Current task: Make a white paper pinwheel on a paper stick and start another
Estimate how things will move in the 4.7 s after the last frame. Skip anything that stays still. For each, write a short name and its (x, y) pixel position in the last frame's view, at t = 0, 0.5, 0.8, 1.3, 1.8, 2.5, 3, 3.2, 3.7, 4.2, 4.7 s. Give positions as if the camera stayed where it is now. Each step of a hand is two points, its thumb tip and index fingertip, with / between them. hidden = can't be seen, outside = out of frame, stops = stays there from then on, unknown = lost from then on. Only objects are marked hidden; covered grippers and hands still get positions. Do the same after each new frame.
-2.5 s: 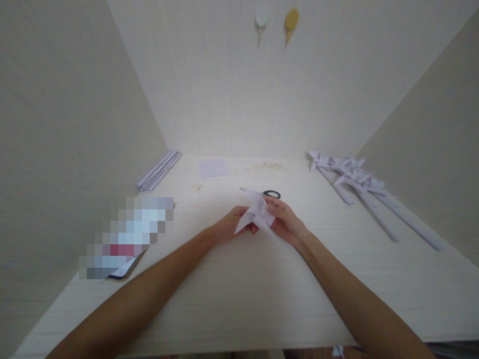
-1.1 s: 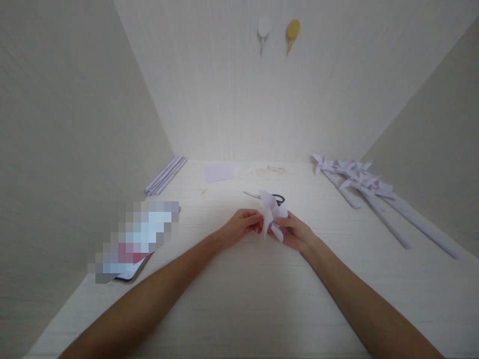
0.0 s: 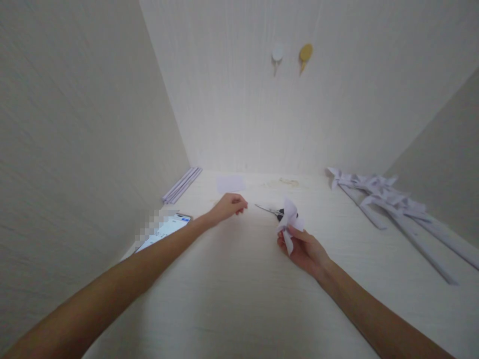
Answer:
white paper pinwheel head: (289, 222) (289, 224) (287, 223) (288, 222) (302, 220) (298, 223) (295, 226) (294, 226) (291, 226) (286, 226) (281, 228)
rolled white paper stick: hidden hidden hidden (202, 174) (261, 257) (253, 278) (255, 285) (256, 286) (256, 287) (256, 288) (256, 291)
left hand: (247, 204)/(247, 209) (197, 180)/(199, 181) (201, 180)/(197, 176) (215, 165)/(212, 163) (264, 240)/(263, 228) (266, 250)/(268, 231) (270, 256)/(273, 232) (270, 259)/(274, 233) (271, 259)/(277, 234) (271, 261)/(277, 236) (273, 263)/(281, 242)
right hand: (285, 227)/(289, 222) (285, 227)/(287, 224) (286, 227)/(289, 225) (287, 226)/(289, 224) (299, 221)/(301, 221) (297, 228)/(296, 226) (297, 231)/(292, 227) (295, 234)/(291, 229) (290, 233)/(290, 229) (288, 233)/(283, 227) (284, 233)/(273, 229)

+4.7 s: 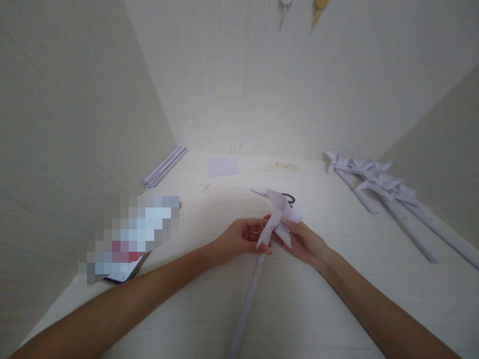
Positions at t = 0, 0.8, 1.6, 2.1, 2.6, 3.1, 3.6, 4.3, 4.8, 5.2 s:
white paper pinwheel head: (281, 215) (281, 215) (280, 216) (280, 216) (284, 213) (299, 203) (297, 201) (266, 182) stops
rolled white paper stick: (253, 282) (253, 281) (253, 281) (252, 282) (253, 283) (261, 255) (267, 259) (263, 247) stops
left hand: (272, 253)/(279, 230) (271, 253)/(278, 231) (273, 257)/(281, 233) (274, 257)/(281, 239) (272, 250)/(278, 223) (280, 250)/(280, 241) (287, 252)/(275, 250) (273, 228)/(268, 232) stops
right hand: (285, 221)/(271, 217) (284, 222)/(275, 218) (283, 223)/(275, 218) (283, 222)/(276, 217) (285, 219)/(278, 215) (299, 206)/(294, 203) (296, 204)/(295, 202) (289, 208)/(286, 197) (282, 215)/(282, 214) (283, 218)/(291, 193)

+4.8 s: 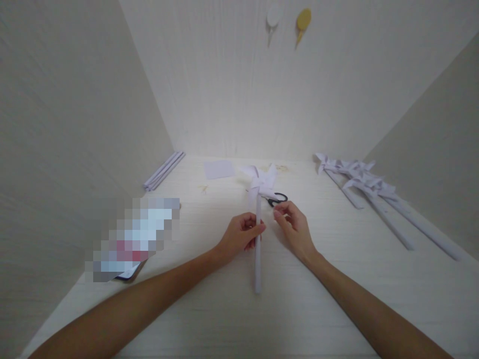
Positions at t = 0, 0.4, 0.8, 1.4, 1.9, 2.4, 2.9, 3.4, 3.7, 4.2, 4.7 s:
white paper pinwheel head: (261, 182) (262, 181) (261, 183) (261, 183) (273, 190) (268, 185) (266, 184) (269, 185) (266, 186) (263, 188) (270, 190)
right hand: (275, 212)/(275, 211) (276, 214)/(283, 191) (274, 217)/(272, 199) (274, 221)/(270, 205) (293, 215)/(299, 189) (291, 218)/(287, 199) (286, 223)/(277, 211) (288, 213)/(288, 191) (285, 217)/(279, 200) (284, 220)/(276, 215) (290, 212)/(291, 193)

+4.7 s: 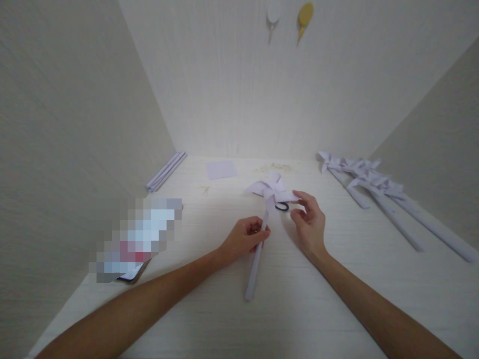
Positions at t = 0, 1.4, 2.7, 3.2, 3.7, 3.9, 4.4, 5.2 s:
white paper pinwheel head: (272, 190) (246, 173) (282, 196) (282, 194) (280, 197) (280, 202) (275, 206) (276, 208)
rolled white paper stick: (260, 247) (258, 228) (267, 259) (267, 257) (271, 265) (272, 267) (266, 274) (265, 276)
left hand: (273, 231)/(269, 234) (264, 219)/(256, 221) (281, 251)/(270, 246) (281, 247)/(272, 244) (271, 216)/(264, 204) (277, 200)/(279, 202) (279, 203)/(278, 203) (277, 205)/(276, 204)
right hand: (293, 212)/(294, 193) (258, 244)/(272, 246) (287, 200)/(286, 200) (288, 200)/(286, 199) (287, 203)/(290, 201) (285, 205)/(288, 203) (280, 207)/(282, 205) (280, 207)/(281, 205)

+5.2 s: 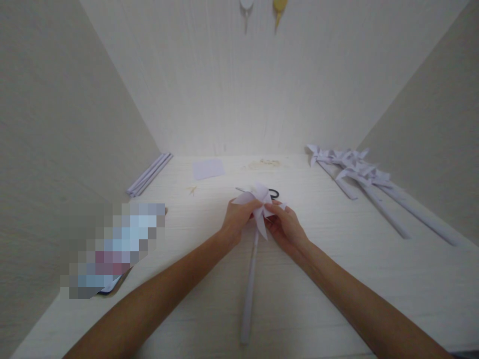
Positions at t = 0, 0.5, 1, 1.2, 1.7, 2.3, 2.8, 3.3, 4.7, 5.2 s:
white paper pinwheel head: (261, 205) (262, 206) (270, 201) (275, 197) (265, 183) (226, 166) (284, 152) (324, 162) stops
rolled white paper stick: (251, 277) (256, 281) (261, 265) (275, 263) (270, 241) (251, 196) (311, 184) (349, 193) (345, 191) (345, 186)
left hand: (262, 202)/(262, 201) (264, 204)/(264, 204) (273, 215)/(269, 218) (278, 232)/(275, 233) (275, 219)/(275, 220) (253, 195)/(252, 193) (252, 201)/(252, 199) (252, 205)/(254, 206) (253, 207)/(255, 207) (251, 197)/(250, 213)
right hand: (265, 205)/(267, 203) (265, 205)/(267, 202) (275, 198)/(279, 194) (279, 196)/(285, 191) (278, 194)/(280, 194) (258, 215)/(260, 213) (317, 196)/(318, 197) (354, 201)/(354, 202) (342, 197)/(344, 191) (258, 186)/(265, 202)

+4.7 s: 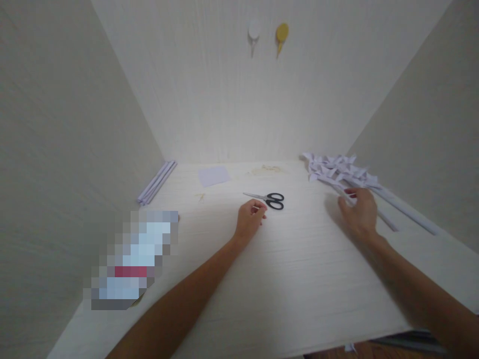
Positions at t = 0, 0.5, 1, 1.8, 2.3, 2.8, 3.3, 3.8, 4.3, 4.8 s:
white paper square: (214, 177) (214, 177) (214, 177) (218, 176) (218, 177) (219, 175) (219, 174) (218, 175) (219, 175) (222, 154)
left hand: (265, 210)/(266, 210) (263, 201)/(262, 215) (267, 203)/(265, 217) (216, 175)/(216, 179) (219, 180)/(218, 180) (219, 181)/(217, 181) (218, 179)/(218, 181) (218, 176)/(217, 180) (221, 177)/(218, 173) (220, 152)/(218, 154)
right hand: (341, 198)/(342, 193) (268, 190)/(275, 204) stops

